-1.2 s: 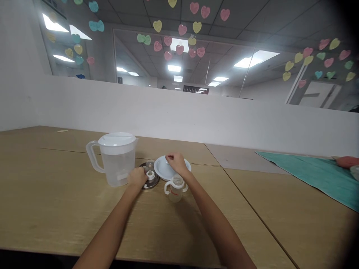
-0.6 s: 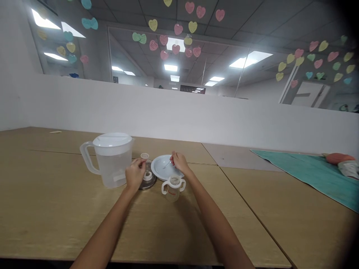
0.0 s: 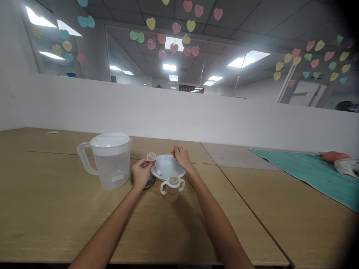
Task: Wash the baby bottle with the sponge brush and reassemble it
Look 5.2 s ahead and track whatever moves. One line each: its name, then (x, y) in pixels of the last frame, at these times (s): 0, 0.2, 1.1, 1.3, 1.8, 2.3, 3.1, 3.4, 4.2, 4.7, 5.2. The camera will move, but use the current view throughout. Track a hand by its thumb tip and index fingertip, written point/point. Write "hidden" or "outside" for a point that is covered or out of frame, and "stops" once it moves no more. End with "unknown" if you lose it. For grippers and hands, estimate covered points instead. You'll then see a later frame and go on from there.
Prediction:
thin wire straw brush: (169, 153) (169, 149) (167, 163) (162, 165) (160, 166) (158, 163) (163, 159) (168, 151) (176, 162) (171, 166) (163, 171)
clear straw with round disc top: (151, 158) (156, 161) (160, 171) (160, 171) (159, 170) (158, 168) (161, 167) (160, 164) (161, 168) (159, 161) (173, 171)
left hand: (155, 161)/(153, 161) (158, 164)/(156, 163) (163, 171)/(164, 169) (162, 171)/(163, 170) (162, 171)/(165, 172) (163, 168)/(164, 168) (165, 168)/(165, 168) (162, 167)/(162, 167) (162, 171)/(162, 172) (159, 171)/(159, 168) unknown
right hand: (175, 146)/(171, 154) (177, 138)/(174, 150) (168, 143)/(171, 159) (159, 150)/(161, 164) (159, 149)/(162, 165) (158, 156)/(159, 160) (167, 149)/(165, 150) (182, 139)/(179, 139) (185, 158)/(183, 156) (157, 165)/(156, 160) (174, 175)/(170, 174)

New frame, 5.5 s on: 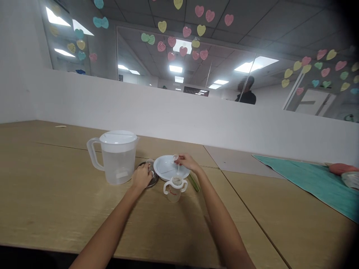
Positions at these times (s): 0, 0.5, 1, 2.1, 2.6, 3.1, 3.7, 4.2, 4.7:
clear straw with round disc top: (177, 161) (181, 156) (177, 160) (158, 164) hidden hidden hidden hidden hidden
white bottle collar ring: (150, 173) (151, 174) (150, 174) (162, 168) (163, 164) (179, 163) (174, 180) stops
clear silicone nipple: hidden hidden hidden (160, 165) (161, 162) (178, 155) (174, 174) (173, 175) hidden
left hand: (150, 171)/(150, 165) (151, 172)/(150, 167) (151, 172)/(150, 168) (158, 164)/(157, 165) (158, 164)/(158, 162) (180, 191)/(175, 167) (177, 188)/(173, 166) (179, 189)/(174, 171) (178, 189)/(174, 171)
right hand: (177, 162)/(174, 161) (181, 158)/(177, 157) (177, 163)/(172, 159) (160, 172)/(159, 167) (160, 169)/(159, 160) (176, 159)/(178, 165) (169, 173)/(177, 174) (175, 174)/(169, 164) (171, 177)/(169, 165)

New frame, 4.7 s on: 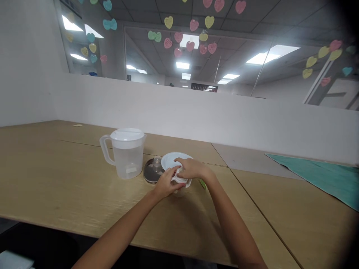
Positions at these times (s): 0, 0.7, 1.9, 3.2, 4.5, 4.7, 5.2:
clear bottle cap: (157, 162) (157, 162) (155, 162) (182, 168) (185, 169) (185, 167) (190, 151)
left hand: (185, 184)/(181, 168) (186, 185)/(180, 170) (157, 164)/(153, 154) (188, 185)/(183, 165) (188, 188)/(186, 166) (188, 187)/(186, 169) (187, 186)/(183, 171)
right hand: (177, 173)/(176, 161) (174, 173)/(179, 165) (176, 165)/(181, 161) (183, 181)/(178, 166) (182, 173)/(178, 161) (182, 173)/(181, 165) (192, 157)/(190, 149)

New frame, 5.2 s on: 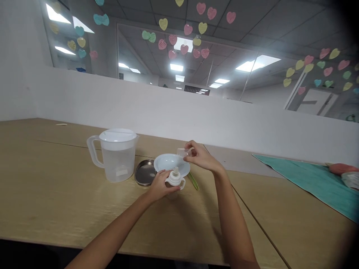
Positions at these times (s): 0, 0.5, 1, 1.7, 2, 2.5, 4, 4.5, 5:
white bottle collar ring: (175, 178) (175, 178) (175, 178) (175, 177) (176, 174) (186, 151) (179, 167) (158, 159) (157, 168)
clear silicone nipple: (176, 171) (176, 171) (176, 172) (175, 173) (177, 167) (189, 148) hidden hidden hidden
clear bottle cap: (183, 153) (178, 166) hidden hidden hidden hidden hidden hidden hidden
left hand: (180, 188)/(176, 173) (180, 188)/(175, 175) (179, 188)/(175, 175) (178, 187)/(175, 175) (178, 187)/(176, 173) (167, 169)/(168, 165) (176, 186)/(175, 173) (169, 181)/(165, 165) unknown
right hand: (185, 159)/(183, 151) (174, 167)/(176, 170) (171, 163)/(175, 170) (171, 169)/(175, 170) (180, 167)/(176, 170) (193, 147)/(189, 147) (176, 163)/(179, 161) (157, 158)/(154, 156) (150, 170)/(152, 162)

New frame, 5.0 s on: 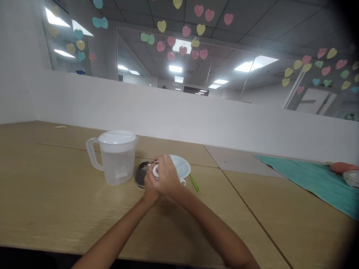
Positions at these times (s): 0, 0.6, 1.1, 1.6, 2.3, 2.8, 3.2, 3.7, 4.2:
white bottle collar ring: (157, 170) (157, 170) (158, 174) (159, 176) (160, 178) (153, 166) (159, 168) (164, 169) (164, 169)
clear silicone nipple: hidden (158, 170) (158, 172) (159, 174) (163, 168) (171, 158) (171, 164) (170, 170) (170, 170)
right hand: (150, 172)/(152, 163) (150, 172)/(160, 167) (151, 172)/(157, 169) (157, 166)/(161, 173) (158, 162)/(164, 171) (171, 152)/(173, 160) (181, 173)/(182, 171) (188, 166)/(187, 165) (203, 173)/(201, 173)

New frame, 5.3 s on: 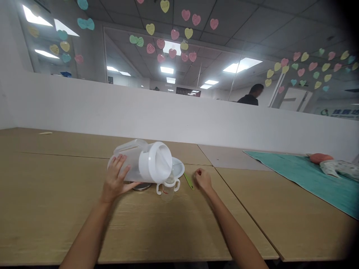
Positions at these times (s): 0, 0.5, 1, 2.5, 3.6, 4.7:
clear plastic pitcher with white lid: (141, 162) (110, 156) (112, 160) stops
yellow sponge brush with green handle: (187, 179) (187, 179) (187, 179) (193, 170) (173, 164) (170, 172)
clear straw with round disc top: (169, 170) (169, 170) (169, 170) (159, 167) (158, 169) (151, 161)
left hand: (137, 181)/(129, 164) (124, 165)/(92, 158) (124, 168)/(93, 164) (154, 166)/(159, 165) (161, 167)/(162, 167) (152, 163)/(153, 162)
right hand: (197, 173)/(195, 174) (194, 177)/(192, 179) (191, 177)/(191, 180) (199, 177)/(197, 176) (184, 173)/(182, 172) (181, 175)/(179, 174)

